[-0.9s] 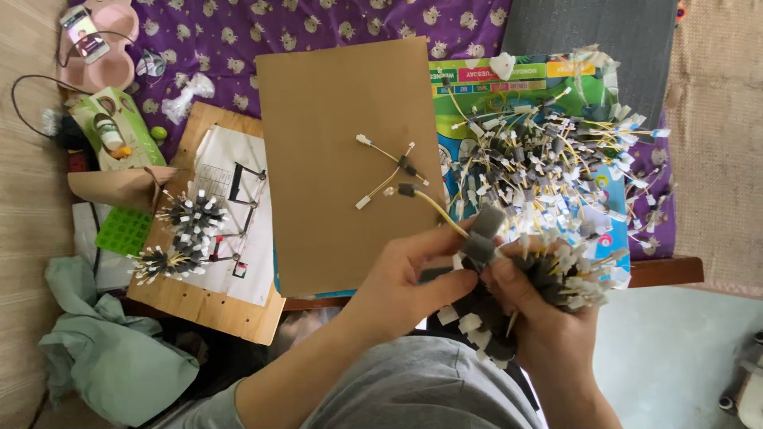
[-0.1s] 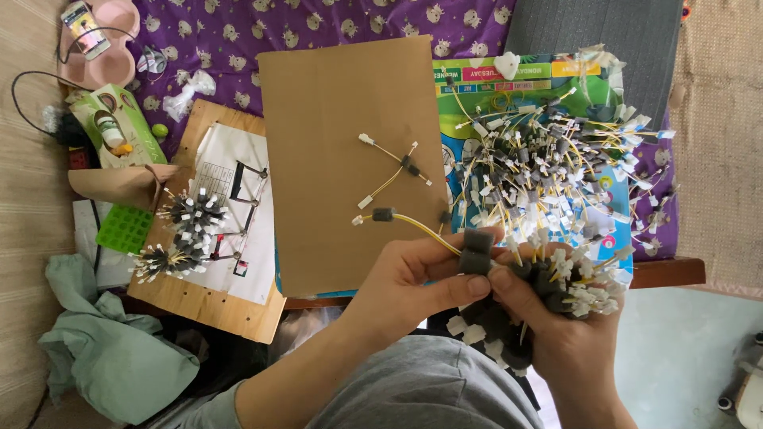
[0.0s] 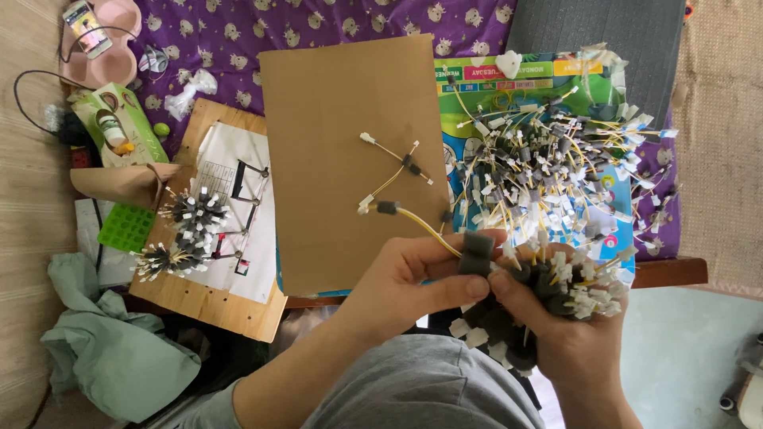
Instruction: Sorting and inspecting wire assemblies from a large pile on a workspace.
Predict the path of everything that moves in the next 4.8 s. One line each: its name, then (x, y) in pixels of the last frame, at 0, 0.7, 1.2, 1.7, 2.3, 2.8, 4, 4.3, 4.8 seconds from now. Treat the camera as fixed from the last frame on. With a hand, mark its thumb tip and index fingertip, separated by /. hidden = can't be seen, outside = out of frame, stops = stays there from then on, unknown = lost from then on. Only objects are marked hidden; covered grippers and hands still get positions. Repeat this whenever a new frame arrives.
bundle of foam-wrapped wire assemblies: (536, 303) (524, 304) (501, 313) (513, 304) (482, 299) (483, 296) (482, 270) stops
yellow wire assembly with foam sleeves: (429, 229) (415, 252) (403, 255) (451, 287) hidden hidden hidden hidden hidden
yellow wire assembly with white connectors: (392, 176) (392, 176) (392, 176) (392, 176) (392, 176) (392, 176) (413, 175) (414, 174) (399, 193)
brown cardboard sheet: (355, 164) (355, 164) (355, 164) (355, 164) (355, 164) (349, 179) (343, 176) stops
dark gray foam strip: hidden hidden hidden hidden hidden (354, 198) (453, 215) (454, 215) (445, 231)
left hand: (481, 284)/(500, 241) (480, 298)/(492, 247) (475, 280)/(468, 272) (492, 316)/(444, 342) (441, 287)/(443, 277) (359, 191)/(350, 176) (453, 221)/(441, 204) (455, 222)/(438, 216) (446, 242)/(440, 239)
right hand: (497, 277)/(515, 260) (502, 267)/(506, 270) (486, 266)/(487, 278) (488, 287)/(499, 255) (455, 279)/(460, 279) (454, 283)/(457, 272) (472, 227)/(473, 222) (472, 229)/(474, 222) (464, 244)/(469, 237)

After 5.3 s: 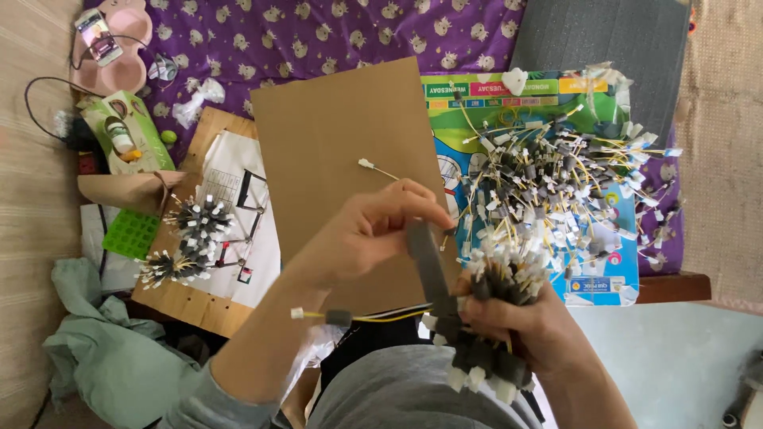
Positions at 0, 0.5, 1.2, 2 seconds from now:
bundle of foam-wrapped wire assemblies: (494, 312) (494, 313) (511, 295) (503, 299)
yellow wire assembly with white connectors: (376, 317) (389, 296) (422, 211) (394, 253)
dark gray foam strip: (428, 268) (446, 266) (473, 244) (459, 261)
left hand: (429, 235)/(447, 228) (445, 256)/(460, 218) (448, 267)/(470, 259) (455, 288)/(456, 227)
right hand: (468, 306)/(461, 286) (463, 290)/(468, 277) (498, 262)/(493, 252) (477, 265)/(473, 257)

